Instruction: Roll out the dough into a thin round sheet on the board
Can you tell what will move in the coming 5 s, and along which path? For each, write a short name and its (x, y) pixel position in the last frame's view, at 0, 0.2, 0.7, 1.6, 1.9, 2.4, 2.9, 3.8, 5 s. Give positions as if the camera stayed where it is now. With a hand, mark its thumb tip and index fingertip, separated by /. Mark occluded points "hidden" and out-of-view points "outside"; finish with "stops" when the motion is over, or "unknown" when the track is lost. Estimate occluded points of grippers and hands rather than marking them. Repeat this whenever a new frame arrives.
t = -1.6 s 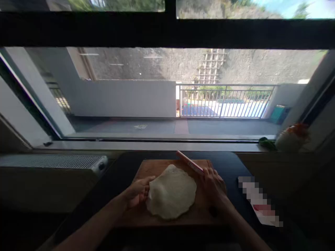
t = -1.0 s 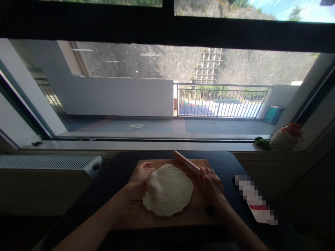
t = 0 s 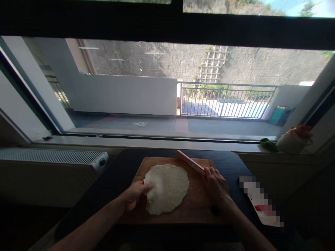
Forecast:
flat round sheet of dough: (166, 188) (169, 193) stops
wooden rolling pin with red label: (196, 166) (192, 165) (176, 171) (175, 167) (175, 172) (175, 170) (175, 173) (147, 175) (144, 177)
left hand: (157, 185)/(156, 185) (153, 183)/(154, 185) (165, 167)/(165, 161) (165, 156)/(163, 151) (165, 169)/(165, 159) (167, 164)/(167, 156) (161, 181)/(165, 171) (143, 170)/(142, 163) (151, 176)/(150, 164)
right hand: (205, 175)/(205, 172) (203, 175)/(202, 172) (181, 168)/(181, 163) (178, 155)/(182, 151) (177, 167)/(180, 159) (178, 162)/(181, 156) (185, 176)/(181, 168) (160, 157)/(163, 154) (159, 158)/(160, 158)

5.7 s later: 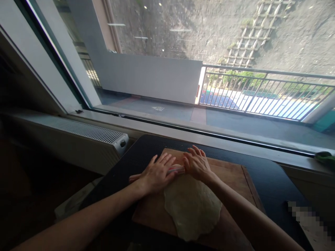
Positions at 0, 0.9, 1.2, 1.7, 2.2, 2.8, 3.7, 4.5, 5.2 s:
wooden rolling pin with red label: (165, 173) (203, 170) (205, 184) (204, 183) (202, 181) (200, 172) (200, 173) (228, 164) (234, 166)
left hand: (175, 173)/(176, 159) (182, 156)/(186, 150) (195, 173)/(194, 162) (196, 175)/(197, 162) (196, 173)/(197, 161) (198, 164)/(196, 155) (198, 169)/(199, 159) (193, 171)/(192, 166) (198, 171)/(192, 169)
right hand: (185, 158)/(183, 154) (214, 178)/(212, 176) (218, 187)/(218, 180) (215, 184)/(215, 171) (215, 180)/(215, 169) (213, 168)/(213, 164) (213, 169)/(211, 164) (235, 176)/(233, 170) (243, 181)/(242, 173)

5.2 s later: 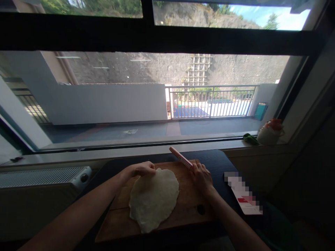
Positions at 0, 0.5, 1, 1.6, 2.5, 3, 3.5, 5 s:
flat round sheet of dough: (154, 199) (158, 186) (159, 190) (155, 200) stops
wooden rolling pin with red label: (186, 162) (187, 162) (185, 162) (184, 163) (161, 176) (158, 173) (158, 171) (159, 169)
left hand: (157, 175)/(155, 176) (172, 168)/(172, 171) (152, 181)/(151, 182) (142, 186)/(138, 189) (150, 174)/(150, 167) (150, 169)/(150, 162) (151, 165)/(150, 160) (152, 159)/(150, 156)
right hand: (193, 171)/(192, 166) (192, 170)/(192, 167) (192, 172)/(192, 167) (192, 173)/(192, 167) (168, 179)/(167, 174) (164, 167)/(169, 160) (164, 163)/(168, 158) (165, 157)/(168, 156)

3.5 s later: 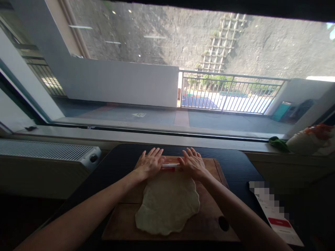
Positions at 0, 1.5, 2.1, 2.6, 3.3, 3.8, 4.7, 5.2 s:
flat round sheet of dough: (168, 202) (168, 202) (168, 202) (169, 199) (180, 201) (183, 196) (174, 201) (174, 201)
wooden rolling pin with red label: (172, 166) (172, 162) (173, 158) (193, 162) (200, 164) (200, 165) (182, 175) (181, 171)
left hand: (164, 158)/(163, 151) (165, 151)/(163, 146) (163, 142)/(161, 143) (164, 171)/(166, 166) (189, 174)/(187, 175) (171, 178)/(171, 178) (167, 168)/(164, 160) (166, 165)/(166, 157)
right hand: (180, 159)/(183, 152) (181, 151)/(182, 149) (184, 146)/(184, 145) (201, 169)/(201, 165) (211, 173)/(210, 170) (211, 174)/(209, 171) (185, 175)/(186, 166) (183, 167)/(183, 160)

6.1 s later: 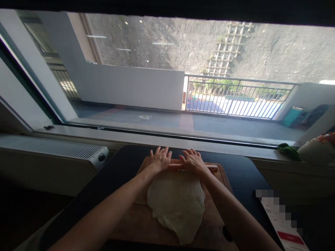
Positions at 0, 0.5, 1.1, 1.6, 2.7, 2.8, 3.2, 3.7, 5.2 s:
wooden rolling pin with red label: (184, 167) (184, 166) (184, 168) (185, 162) (166, 170) (164, 174) (166, 168) (165, 169) (207, 165)
left hand: (171, 155)/(169, 150) (170, 154)/(168, 148) (170, 161)/(170, 155) (177, 156)/(176, 156) (160, 163)/(158, 156) (161, 170)/(161, 159) (162, 161)/(161, 157) (163, 162)/(163, 159) (183, 174)/(183, 174)
right hand: (181, 158)/(182, 154) (181, 154)/(183, 153) (182, 160)/(183, 160) (190, 155)/(190, 158) (172, 156)/(174, 153) (173, 162)/(174, 158) (171, 154)/(174, 153) (171, 153)/(174, 155) (218, 175)/(216, 170)

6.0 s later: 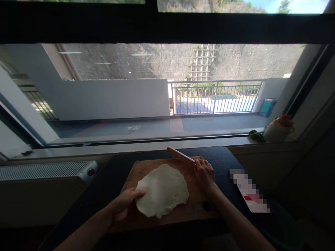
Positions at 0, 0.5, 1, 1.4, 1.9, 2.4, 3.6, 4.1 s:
flat round sheet of dough: (162, 191) (158, 199) stops
wooden rolling pin with red label: (187, 158) (176, 167) (148, 181) (148, 179) (148, 180) (149, 180) (151, 169) (150, 169)
left hand: (148, 190)/(150, 190) (138, 179)/(139, 181) (147, 178)/(147, 169) (148, 176)/(149, 167) (149, 177)/(151, 169) (149, 175)/(151, 167) (149, 163)/(149, 159) (149, 163)/(149, 158)
right hand: (196, 166)/(195, 160) (190, 170)/(187, 165) (156, 177)/(157, 168) (156, 170)/(158, 162) (157, 172)/(159, 162) (157, 168)/(159, 160) (155, 160)/(159, 155) (156, 161)/(160, 156)

